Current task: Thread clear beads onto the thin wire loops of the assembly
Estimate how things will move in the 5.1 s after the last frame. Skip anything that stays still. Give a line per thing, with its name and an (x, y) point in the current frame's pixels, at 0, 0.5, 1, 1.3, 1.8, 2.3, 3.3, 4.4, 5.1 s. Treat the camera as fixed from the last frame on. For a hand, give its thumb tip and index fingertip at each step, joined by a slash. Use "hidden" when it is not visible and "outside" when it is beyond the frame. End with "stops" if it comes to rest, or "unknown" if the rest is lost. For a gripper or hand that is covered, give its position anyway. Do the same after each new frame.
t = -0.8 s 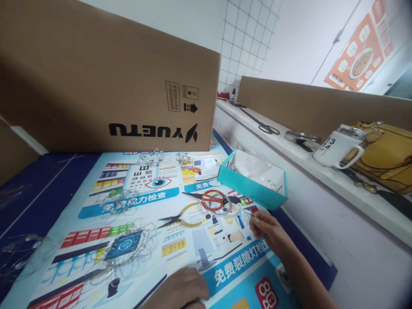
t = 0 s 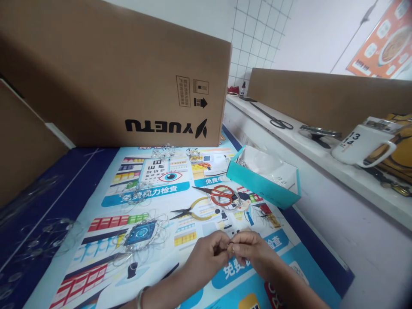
small black loop: hidden (228, 243) (227, 246) (226, 247) (223, 241) (225, 244) (225, 244) (216, 232) (217, 234)
left hand: (232, 251)/(227, 252) (227, 239)/(227, 245) (227, 246)/(225, 249) (230, 252)/(224, 253) (223, 246)/(219, 249) (225, 249)/(221, 253) (226, 248)/(219, 251) (218, 235)/(210, 241) (220, 240)/(212, 244)
right hand: (235, 246)/(231, 253) (233, 241)/(231, 246) (230, 253)/(229, 249) (226, 255)/(229, 252) (233, 242)/(226, 242) (234, 241)/(233, 244) (236, 238)/(236, 239) (263, 236)/(261, 236) (269, 216)/(268, 218)

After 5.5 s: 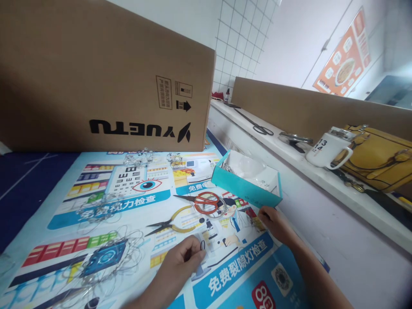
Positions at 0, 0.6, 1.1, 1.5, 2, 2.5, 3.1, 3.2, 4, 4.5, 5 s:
left hand: (205, 252)/(196, 258) (204, 252)/(197, 259) (203, 252)/(197, 258) (204, 253)/(197, 259) (204, 253)/(197, 258) (205, 252)/(197, 259) (206, 251)/(199, 259) (206, 251)/(199, 259) (205, 261)/(196, 265) stops
right hand: (262, 215)/(263, 221) (253, 225)/(248, 223) (252, 225)/(251, 227) (260, 223)/(258, 225) (253, 223)/(252, 224) (263, 218)/(264, 222) (215, 249)/(215, 254) (214, 252)/(213, 257) (260, 211)/(259, 213) (260, 211)/(260, 215) (236, 237)/(235, 243)

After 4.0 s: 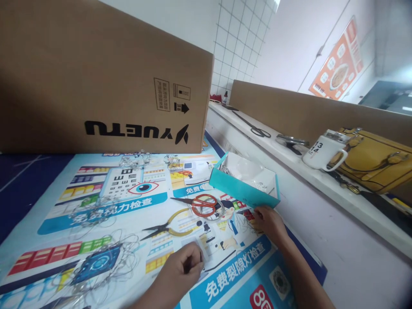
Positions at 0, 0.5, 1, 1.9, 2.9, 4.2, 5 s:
left hand: (202, 265)/(193, 269) (201, 263)/(193, 267) (201, 263)/(197, 264) (209, 262)/(215, 257) (192, 250)/(203, 246) (199, 253)/(202, 252) (231, 262)/(234, 238)
right hand: (258, 213)/(256, 214) (258, 213)/(258, 217) (234, 240)/(233, 246) (224, 244)/(221, 238) (240, 214)/(239, 217) (266, 225)/(267, 215) (317, 268)/(314, 256)

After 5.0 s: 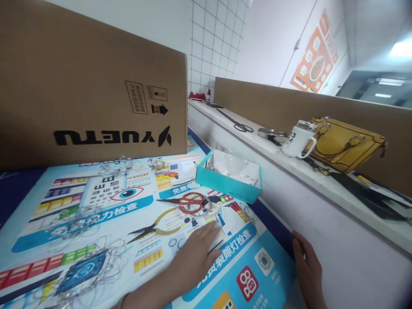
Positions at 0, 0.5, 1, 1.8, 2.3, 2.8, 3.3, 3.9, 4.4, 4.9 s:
clear plastic bag of small metal parts: (233, 169) (233, 169) (233, 169) (233, 169) (233, 169) (233, 169) (236, 172) (236, 176) (237, 177) (235, 171)
left hand: (217, 250)/(220, 228) (254, 225)/(253, 208) (258, 221)/(257, 208) outside/(316, 290) outside (268, 183)/(265, 166) (236, 192)/(239, 187) (236, 194)/(238, 192) stops
right hand: (296, 244)/(295, 234) (311, 271)/(311, 258) (298, 272)/(290, 262) (293, 275)/(285, 270) (328, 291)/(318, 270) (263, 166)/(252, 164) (235, 170)/(234, 169) (246, 183)/(246, 179) (248, 182)/(246, 178) (238, 192)/(236, 188)

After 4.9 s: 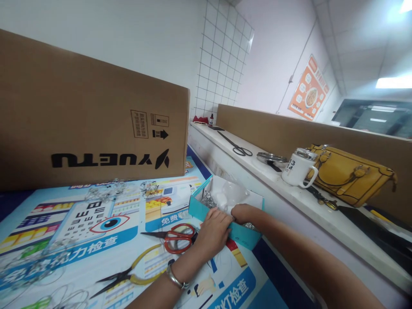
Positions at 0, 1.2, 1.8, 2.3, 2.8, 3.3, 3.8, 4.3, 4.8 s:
yellow-handled pliers: (132, 273) (132, 273) (132, 273) (132, 273) (132, 273) (132, 273) (124, 272) (134, 274) (91, 308)
clear plastic bag of small metal parts: (232, 197) (238, 204) (236, 205) (235, 203) (222, 200) stops
left hand: (230, 231)/(234, 225) (228, 205)/(227, 205) (226, 207)/(226, 206) (226, 206)/(226, 206) (227, 201)/(225, 202) (126, 255)/(126, 257) (89, 269)/(91, 272) (60, 274)/(61, 278) (67, 282)/(70, 284)
right hand: (234, 222)/(233, 217) (245, 210)/(244, 204) (244, 207)/(244, 202) (246, 206)/(246, 201) (236, 208)/(238, 212) (154, 253)/(155, 257) (138, 253)/(136, 260) (168, 253)/(158, 259) (121, 270)/(119, 276)

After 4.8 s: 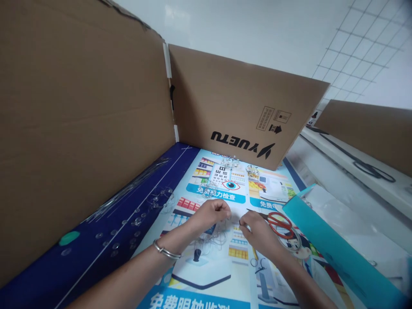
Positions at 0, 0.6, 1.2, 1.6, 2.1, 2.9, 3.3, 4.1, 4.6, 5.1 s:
thin silver wire loop: hidden hidden (246, 254) (239, 225) (240, 227) (238, 225) (238, 221) (237, 229) (207, 211) hidden
left hand: (231, 214)/(229, 215) (235, 226)/(234, 229) (242, 254)/(247, 261) (238, 233)/(237, 235) (238, 229)/(237, 232) (232, 226)/(234, 227) (230, 223)/(232, 224) (234, 230)/(237, 229) (205, 207)/(206, 212) (197, 218)/(198, 222)
right hand: (245, 225)/(243, 228) (246, 219)/(244, 220) (246, 222)/(241, 218) (244, 224)/(239, 220) (241, 228)/(237, 228) (242, 223)/(243, 229) (246, 222)/(248, 227) unknown

